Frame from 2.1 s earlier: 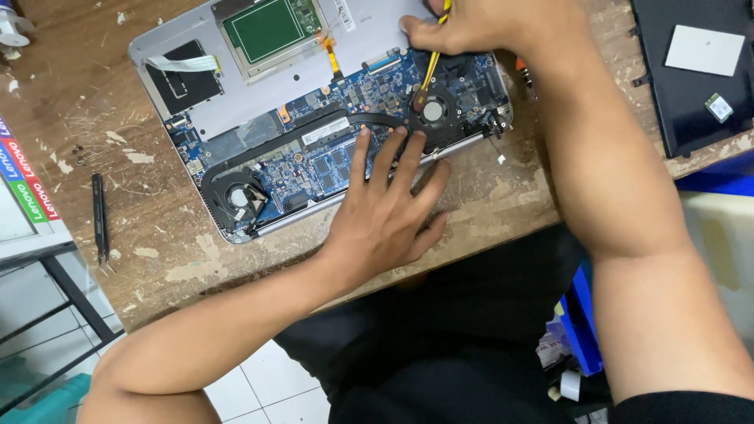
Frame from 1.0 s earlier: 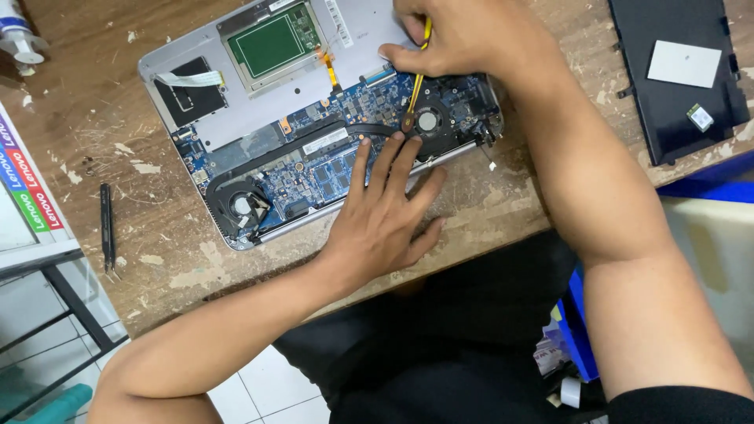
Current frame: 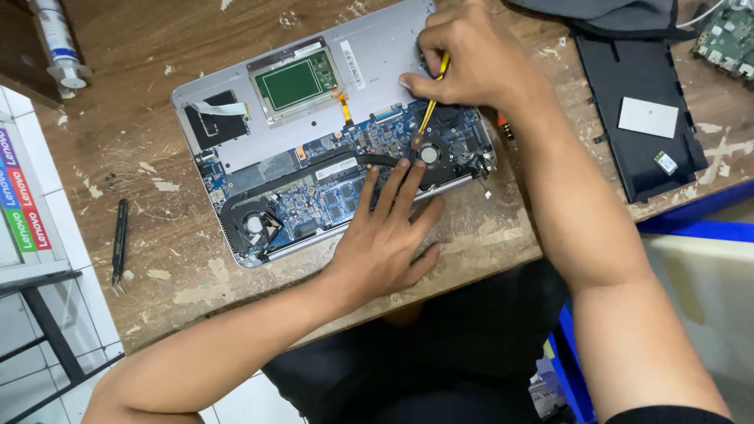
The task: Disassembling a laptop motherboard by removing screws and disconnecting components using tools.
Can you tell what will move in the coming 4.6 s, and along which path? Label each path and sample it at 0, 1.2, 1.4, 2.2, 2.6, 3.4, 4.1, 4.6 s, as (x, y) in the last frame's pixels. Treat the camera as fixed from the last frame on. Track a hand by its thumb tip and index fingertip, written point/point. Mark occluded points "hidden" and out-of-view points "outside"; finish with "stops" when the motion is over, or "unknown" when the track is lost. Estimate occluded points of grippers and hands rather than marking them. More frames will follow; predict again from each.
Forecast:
left hand: (441, 247)/(438, 198) (438, 248)/(436, 201) (439, 247)/(437, 201) (441, 247)/(437, 201) (441, 247)/(438, 200) (439, 247)/(438, 204) (443, 244)/(433, 189) (397, 207)/(418, 179)
right hand: (407, 81)/(444, 74) (406, 92)/(442, 84) (411, 84)/(452, 73) (420, 82)/(464, 73) (424, 84)/(464, 74) (427, 93)/(470, 78) (441, 92)/(470, 89) (428, 101)/(456, 96)

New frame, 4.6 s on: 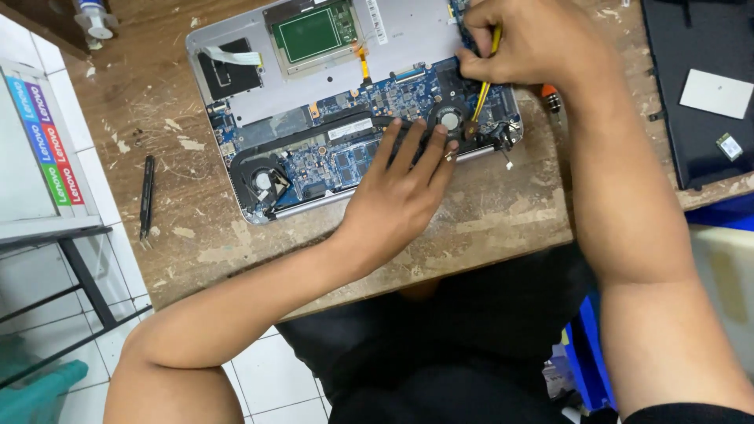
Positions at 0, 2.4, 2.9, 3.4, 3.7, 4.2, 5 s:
left hand: (428, 175)/(452, 146) (468, 228)/(486, 172) (481, 238)/(484, 170) stops

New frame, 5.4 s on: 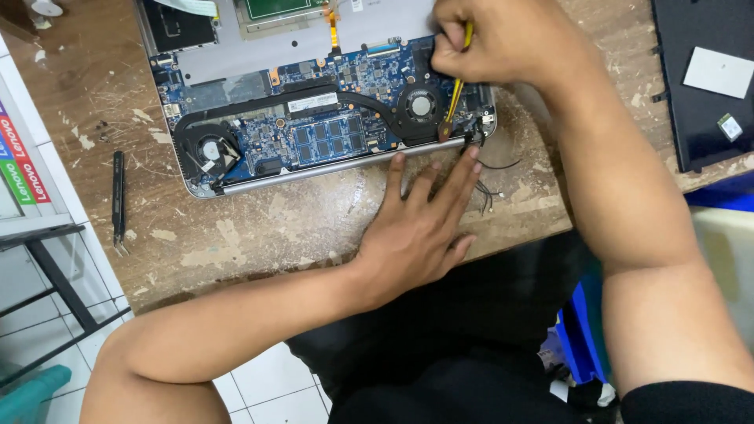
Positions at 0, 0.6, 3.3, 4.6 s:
right hand: (452, 52)/(470, 53) (447, 37)/(473, 40) (429, 10)/(448, 26) (426, 45)/(441, 52)

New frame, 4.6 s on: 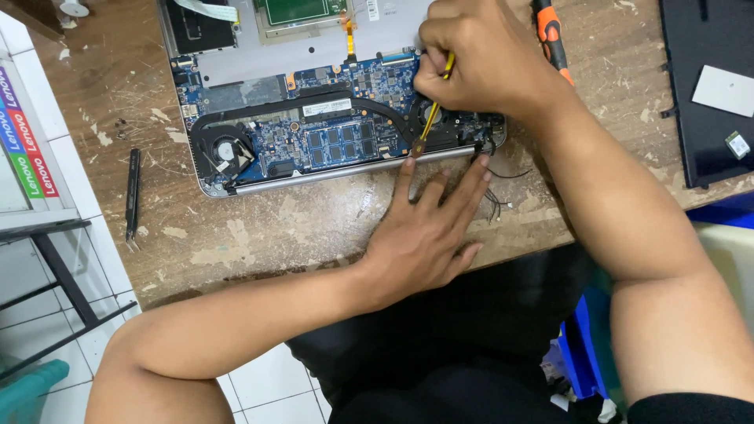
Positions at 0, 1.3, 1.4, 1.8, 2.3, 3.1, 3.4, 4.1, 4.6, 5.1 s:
right hand: (440, 56)/(454, 63) (466, 46)/(487, 44) (465, 49)/(486, 45) (465, 49)/(485, 46) (461, 57)/(477, 59) (466, 49)/(476, 55) (470, 44)/(488, 45) (469, 43)/(490, 44) (472, 50)/(489, 51) (475, 52)/(492, 54)

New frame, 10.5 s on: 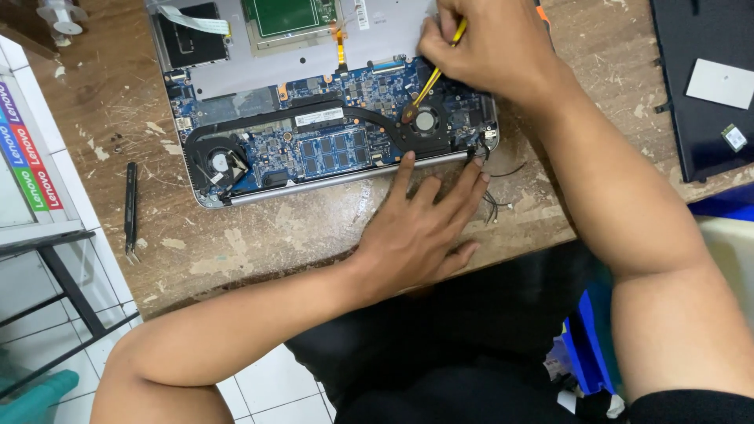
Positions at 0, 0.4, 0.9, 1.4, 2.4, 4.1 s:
right hand: (432, 34)/(455, 43) (442, 26)/(470, 35) (443, 19)/(473, 32) unknown

